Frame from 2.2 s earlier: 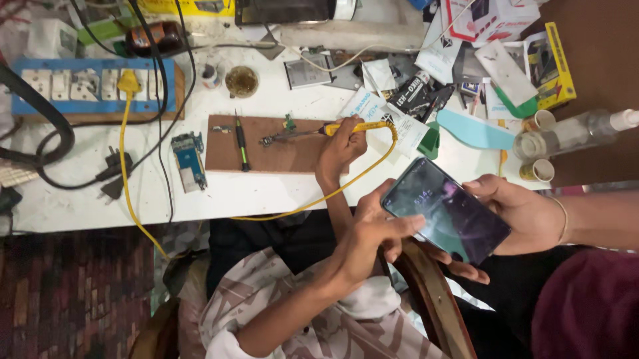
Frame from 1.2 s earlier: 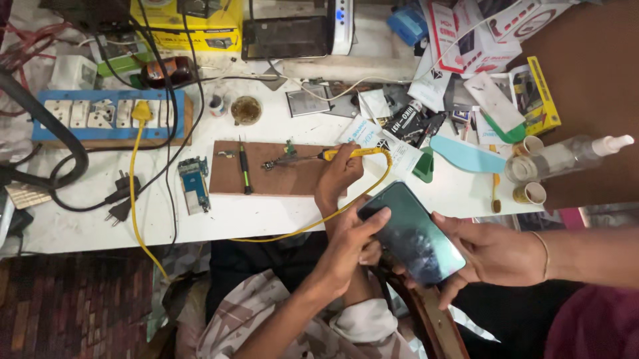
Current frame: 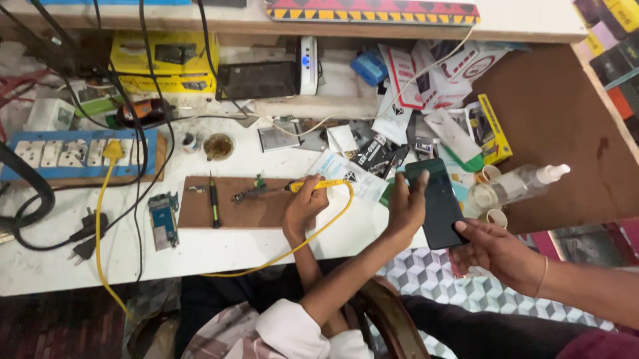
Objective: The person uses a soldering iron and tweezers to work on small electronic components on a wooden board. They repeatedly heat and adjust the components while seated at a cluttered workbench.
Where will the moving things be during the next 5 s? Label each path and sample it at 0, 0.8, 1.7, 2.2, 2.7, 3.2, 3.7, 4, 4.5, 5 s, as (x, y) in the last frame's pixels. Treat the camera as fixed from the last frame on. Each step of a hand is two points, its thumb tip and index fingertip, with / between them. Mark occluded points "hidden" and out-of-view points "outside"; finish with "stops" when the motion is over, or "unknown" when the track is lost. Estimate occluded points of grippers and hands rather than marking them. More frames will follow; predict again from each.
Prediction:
yellow soldering iron: (300, 186) (308, 191) (321, 187) (320, 177) (314, 181) (303, 179) (312, 185) (318, 185) (316, 184) (305, 186)
black smartphone: (437, 203) (402, 170) stops
left hand: (424, 180)/(419, 182) (288, 280)/(283, 262) (236, 221)/(233, 188) (249, 223)/(247, 182) (422, 190)/(430, 183) (412, 201)/(438, 186) (262, 263)/(265, 242) (242, 219)/(241, 204) (382, 261)/(388, 231) (496, 246)/(441, 211)
right hand: (461, 225)/(449, 241) (442, 204)/(441, 199) (344, 188)/(327, 189) (345, 178)/(324, 178) (348, 181)/(327, 181) (346, 183)/(326, 184) (332, 180)/(317, 183) (340, 181)/(323, 181) (339, 180)/(320, 181) (334, 181)/(317, 185)

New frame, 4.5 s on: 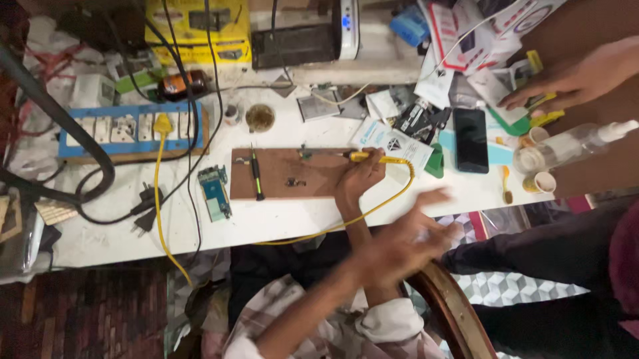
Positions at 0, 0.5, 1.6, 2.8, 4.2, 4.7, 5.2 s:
yellow soldering iron: (359, 156) (348, 158) (363, 160) (364, 159) (372, 159) (370, 162) (370, 164)
left hand: (450, 235)/(447, 203) (571, 219)/(497, 183) (278, 202)/(281, 187) (267, 199)/(277, 179) (257, 197)/(266, 184) (248, 175)/(256, 168) (253, 169)/(262, 167)
right hand: (384, 151)/(363, 152) (379, 152)/(360, 156) (387, 156)/(370, 157) (390, 155)/(369, 159) (396, 156)/(378, 159) stops

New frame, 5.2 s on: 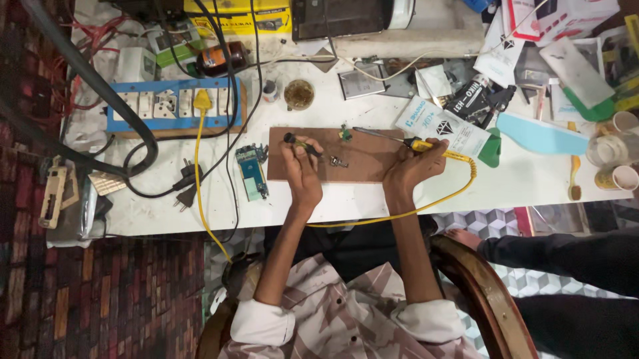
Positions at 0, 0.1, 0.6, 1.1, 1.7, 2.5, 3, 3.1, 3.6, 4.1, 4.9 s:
yellow soldering iron: (419, 145) (420, 145) (419, 147) (418, 146) (411, 150) (413, 154) (411, 156) (409, 155) (411, 153) (415, 145) (414, 146)
left hand: (298, 145)/(306, 143) (299, 150)/(307, 145) (317, 148)/(320, 143) (311, 153)/(315, 147) (304, 149)/(310, 145) (319, 156)/(323, 152) (318, 156)/(322, 150) (314, 158)/(319, 151) (312, 151)/(317, 149) (313, 153)/(317, 150) (304, 156)/(305, 148)
right hand: (448, 142)/(428, 145) (448, 141)/(428, 144) (447, 143)/(427, 147) (446, 142)/(426, 147) (440, 143)/(420, 150) (440, 148)/(419, 154) (440, 149)/(416, 155) (441, 146)/(416, 154) (440, 145)/(417, 151) (441, 144)/(418, 148) (444, 143)/(422, 147)

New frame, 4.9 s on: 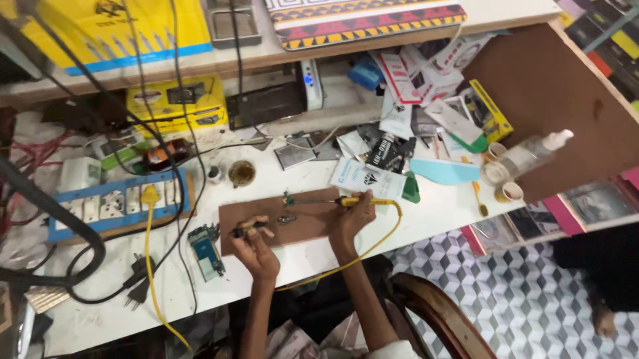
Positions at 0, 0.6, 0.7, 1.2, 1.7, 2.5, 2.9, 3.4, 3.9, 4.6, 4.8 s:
yellow soldering iron: (348, 200) (346, 206) (348, 198) (348, 204) (344, 208) (346, 210) (342, 208) (324, 204) (311, 208) (315, 208) (326, 194)
black and green precision hand tool: (253, 227) (250, 234) (250, 235) (248, 240) (255, 216) stops
left hand: (252, 229)/(253, 221) (360, 262)/(368, 264) (353, 265)/(361, 269) (249, 241)/(260, 236) (254, 214)/(263, 213) stops
right hand: (370, 193)/(354, 200) (366, 194)/(349, 202) (369, 191)/(354, 199) (369, 191)/(354, 201) (365, 195)/(347, 206) (366, 197)/(349, 210) (363, 195)/(346, 206) (336, 186)/(328, 200) (308, 195)/(311, 203) (310, 212)/(307, 203) (330, 192)/(327, 190)

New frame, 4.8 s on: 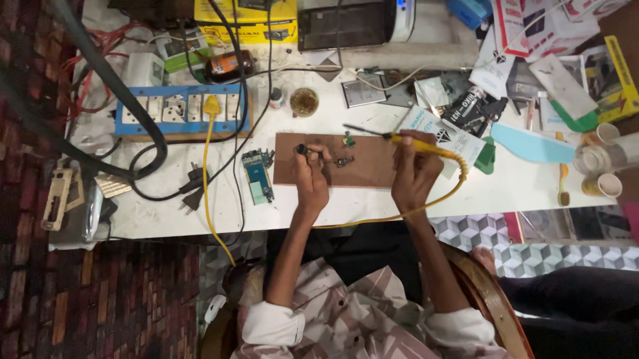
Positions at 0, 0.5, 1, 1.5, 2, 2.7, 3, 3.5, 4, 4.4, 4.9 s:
yellow soldering iron: (401, 140) (348, 107) (346, 113) (348, 111) (361, 110) (420, 163) (412, 155) (411, 157) (414, 157) (415, 160) (408, 151)
right hand: (408, 138)/(403, 135) (349, 112)/(346, 101) (353, 121)/(344, 113) (352, 118)/(345, 108) (363, 117)/(362, 108) (447, 146)/(432, 152) (439, 144)/(420, 152) (438, 148)/(418, 156) (440, 150)/(419, 157) (444, 152)/(424, 155) (429, 145)/(410, 153)

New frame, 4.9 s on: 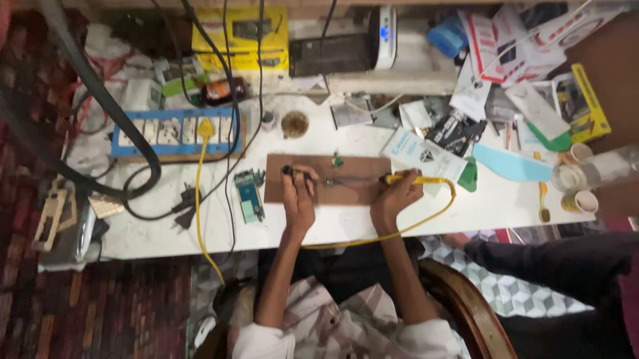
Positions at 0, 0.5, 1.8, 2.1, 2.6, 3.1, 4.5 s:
yellow soldering iron: (394, 179) (393, 181) (368, 167) (371, 167) (360, 170) (378, 168) (332, 139)
right hand: (413, 174)/(396, 181) (414, 167)/(397, 178) (352, 164)/(361, 167) (356, 165)/(365, 167) (348, 170)/(359, 165) (373, 165)/(374, 164) (332, 145)/(327, 139)

